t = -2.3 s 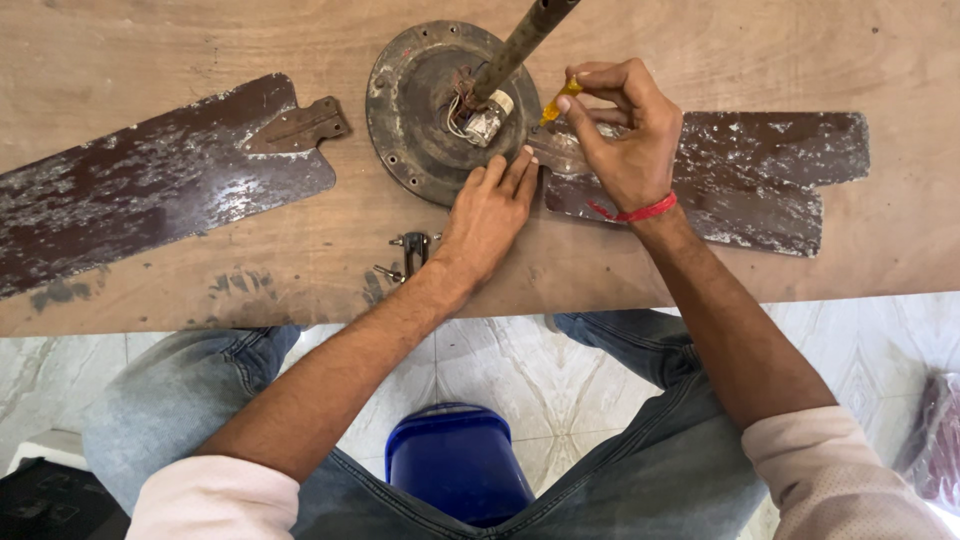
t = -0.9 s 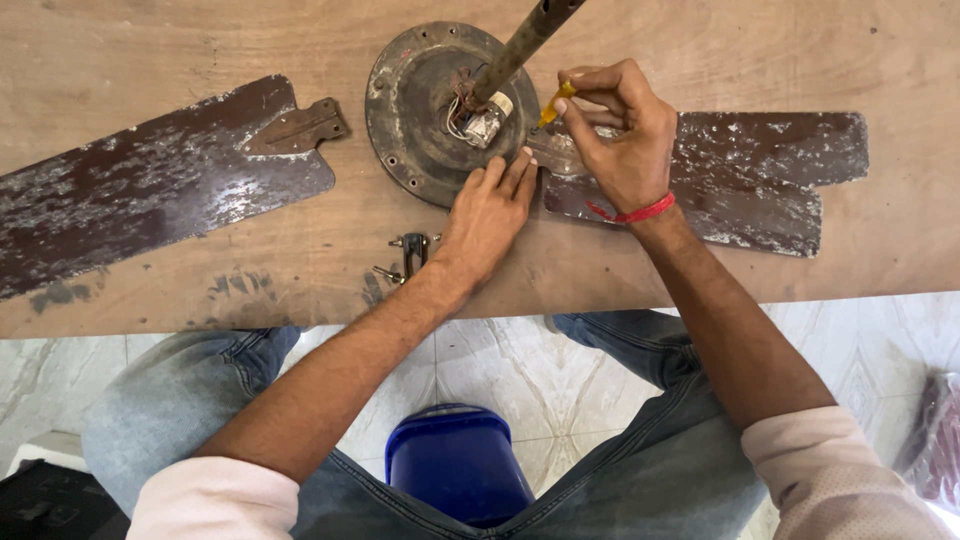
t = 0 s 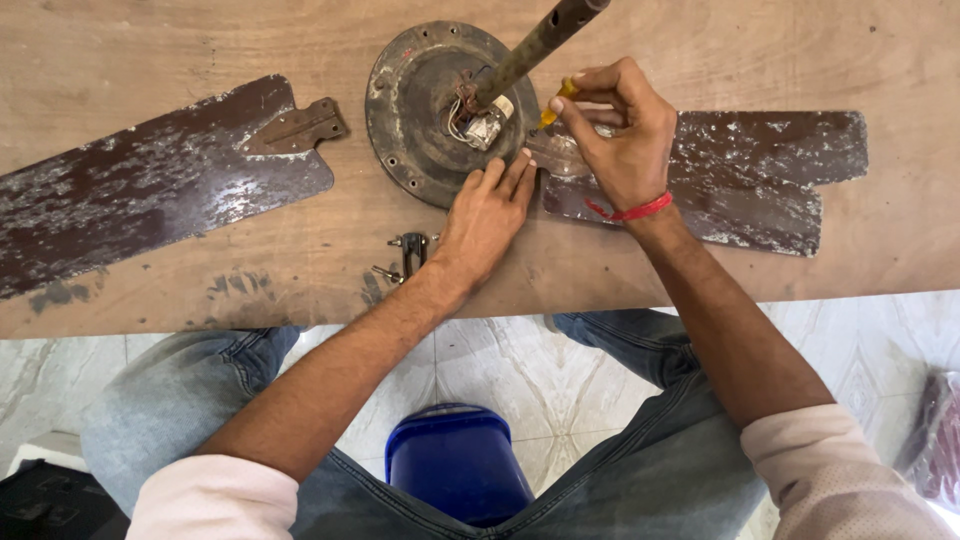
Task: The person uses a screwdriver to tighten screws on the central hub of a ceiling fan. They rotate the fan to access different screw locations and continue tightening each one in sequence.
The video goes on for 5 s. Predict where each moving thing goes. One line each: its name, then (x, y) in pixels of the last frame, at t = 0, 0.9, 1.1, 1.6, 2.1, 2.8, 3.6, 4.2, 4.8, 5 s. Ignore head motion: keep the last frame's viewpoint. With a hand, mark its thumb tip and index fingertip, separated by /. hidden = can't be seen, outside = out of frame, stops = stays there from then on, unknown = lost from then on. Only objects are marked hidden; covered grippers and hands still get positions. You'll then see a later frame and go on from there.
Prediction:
yellow-handled screwdriver: (555, 106) (554, 105) (553, 109) (557, 106) (554, 107) (553, 107) (570, 130) (581, 145) stops
worn brown fan blade: (693, 197) (693, 197) (693, 197) (693, 197) (693, 197) (693, 197) (693, 197) (707, 179) (714, 159) (711, 155)
left hand: (503, 207)/(525, 162) (500, 209)/(524, 163) (501, 208)/(524, 163) (495, 212)/(522, 164) (503, 204)/(524, 161) (503, 205)/(524, 161) (490, 210)/(514, 173) (506, 138)/(456, 87) (492, 206)/(413, 60) (495, 202)/(411, 57)
right hand: (558, 100)/(578, 84) (562, 98)/(577, 77) (560, 105)/(571, 80) (569, 96)/(582, 74) (566, 99)/(580, 79) (558, 98)/(564, 72) (607, 101)/(592, 96) (546, 173)/(558, 125) (553, 164)/(559, 115) (551, 162)/(559, 114)

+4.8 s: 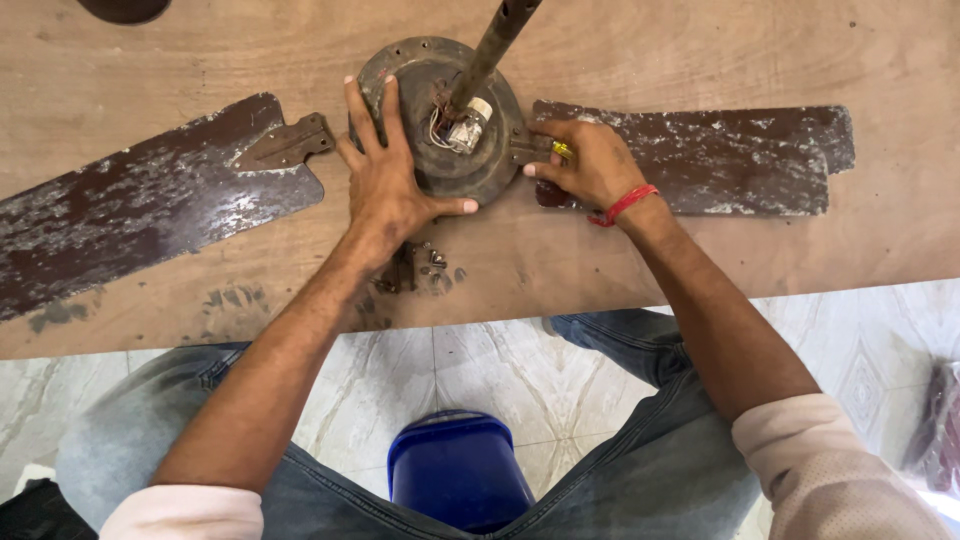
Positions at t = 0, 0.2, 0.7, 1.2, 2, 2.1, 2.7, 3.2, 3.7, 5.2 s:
yellow-handled screwdriver: (559, 148) (559, 151) (556, 147) (555, 149) (463, 264) (462, 263) (466, 259) (551, 179) (553, 170) (548, 167)
worn brown fan blade: (678, 165) (676, 162) (673, 160) (666, 166) (659, 178) stops
left hand: (472, 217)/(386, 78) (474, 213)/(382, 76) (477, 213)/(379, 81) (479, 210)/(377, 80) (476, 210)/(388, 75) (476, 211)/(387, 76) (471, 214)/(386, 88) (458, 207)/(443, 147) (481, 227)/(491, 206) (481, 237)/(498, 201)
right hand: (529, 174)/(533, 125) (528, 172)/(534, 125) (528, 169)/(534, 119) (525, 168)/(537, 126) (453, 271)/(442, 254) (449, 271)/(438, 253) (446, 269)/(455, 249) (521, 178)/(519, 162) (533, 167)/(532, 147) (517, 170)/(525, 158)

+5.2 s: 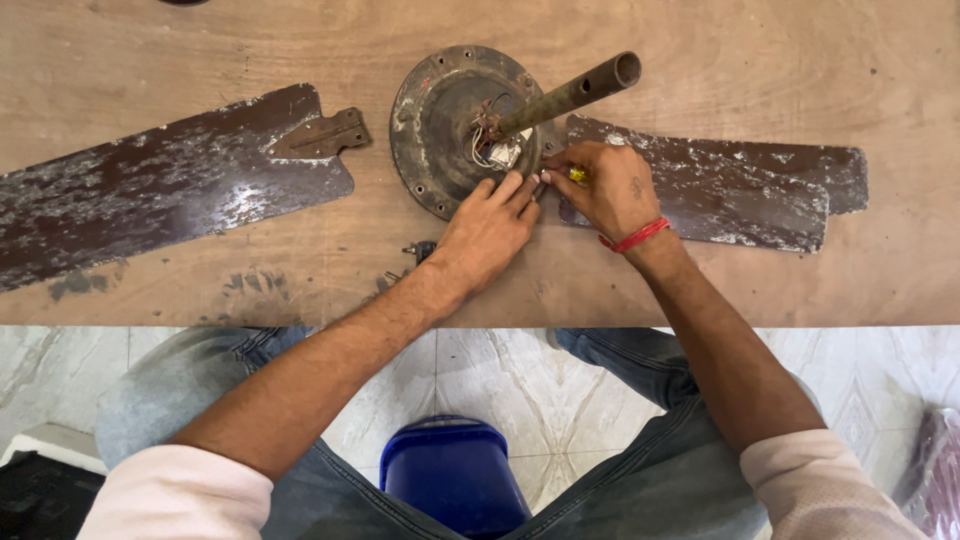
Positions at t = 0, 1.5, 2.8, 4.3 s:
yellow-handled screwdriver: (576, 174) (585, 143) (572, 146) (567, 146)
right hand: (546, 174)/(554, 163) (588, 137)/(602, 102) (571, 141)/(590, 116) (575, 144)/(590, 124)

